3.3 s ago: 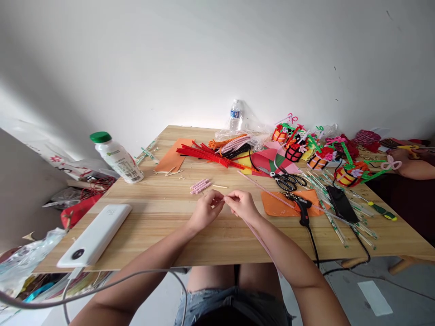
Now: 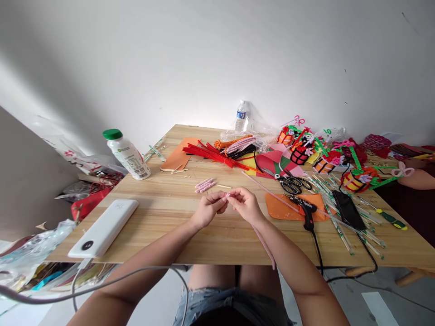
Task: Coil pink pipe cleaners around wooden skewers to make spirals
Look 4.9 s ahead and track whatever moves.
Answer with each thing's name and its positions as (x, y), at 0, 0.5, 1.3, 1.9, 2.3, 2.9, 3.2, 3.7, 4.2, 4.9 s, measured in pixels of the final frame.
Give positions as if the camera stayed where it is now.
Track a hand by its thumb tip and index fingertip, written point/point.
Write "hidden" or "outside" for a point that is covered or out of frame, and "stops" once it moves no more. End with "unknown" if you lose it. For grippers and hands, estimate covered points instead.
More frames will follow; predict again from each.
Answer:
pink pipe cleaner: (254, 227) (255, 226) (255, 232) (257, 234) (257, 234) (226, 197) (227, 197) (227, 196) (226, 200) (227, 201)
left hand: (229, 198)/(229, 203) (228, 198)/(226, 202) (226, 195)/(223, 198) (227, 196)/(224, 198) (230, 201)/(227, 198) (228, 199)/(226, 194) (225, 201)/(226, 200) (229, 199)/(230, 203) (229, 200)/(227, 203) (227, 199)/(226, 207)
right hand: (227, 197)/(229, 196) (227, 201)/(226, 196) (227, 200)/(226, 203) (229, 200)/(227, 203) (228, 198)/(230, 198) (229, 197)/(228, 197) (226, 198)/(227, 199) (227, 199)/(229, 195) (228, 201)/(224, 199) (227, 201)/(228, 206)

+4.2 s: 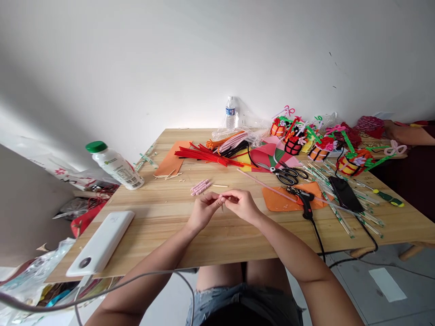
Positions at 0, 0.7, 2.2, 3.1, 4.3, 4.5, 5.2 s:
short wooden skewer: (222, 206) (228, 207) (233, 210) (228, 200) (228, 193) stops
left hand: (225, 198)/(224, 202) (222, 197)/(223, 206) (225, 201)/(226, 204) (222, 198)/(220, 204) (222, 200)/(223, 205) (224, 202)/(223, 207) (217, 196)/(222, 209)
right hand: (224, 199)/(220, 198) (222, 199)/(224, 204) (223, 204)/(233, 212) (225, 200)/(221, 202) stops

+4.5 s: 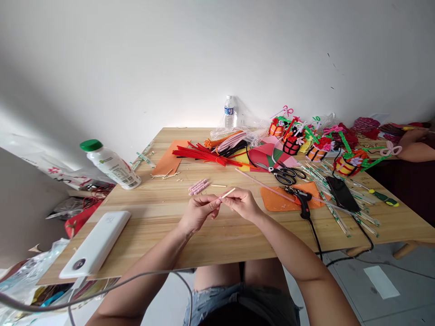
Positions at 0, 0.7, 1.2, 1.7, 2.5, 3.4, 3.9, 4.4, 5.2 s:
left hand: (223, 202)/(221, 207) (215, 195)/(220, 209) (222, 203)/(222, 204) (216, 197)/(222, 211) (218, 199)/(224, 210) (221, 202)/(221, 209) (218, 199)/(223, 209) (220, 201)/(220, 200) (222, 202)/(220, 207)

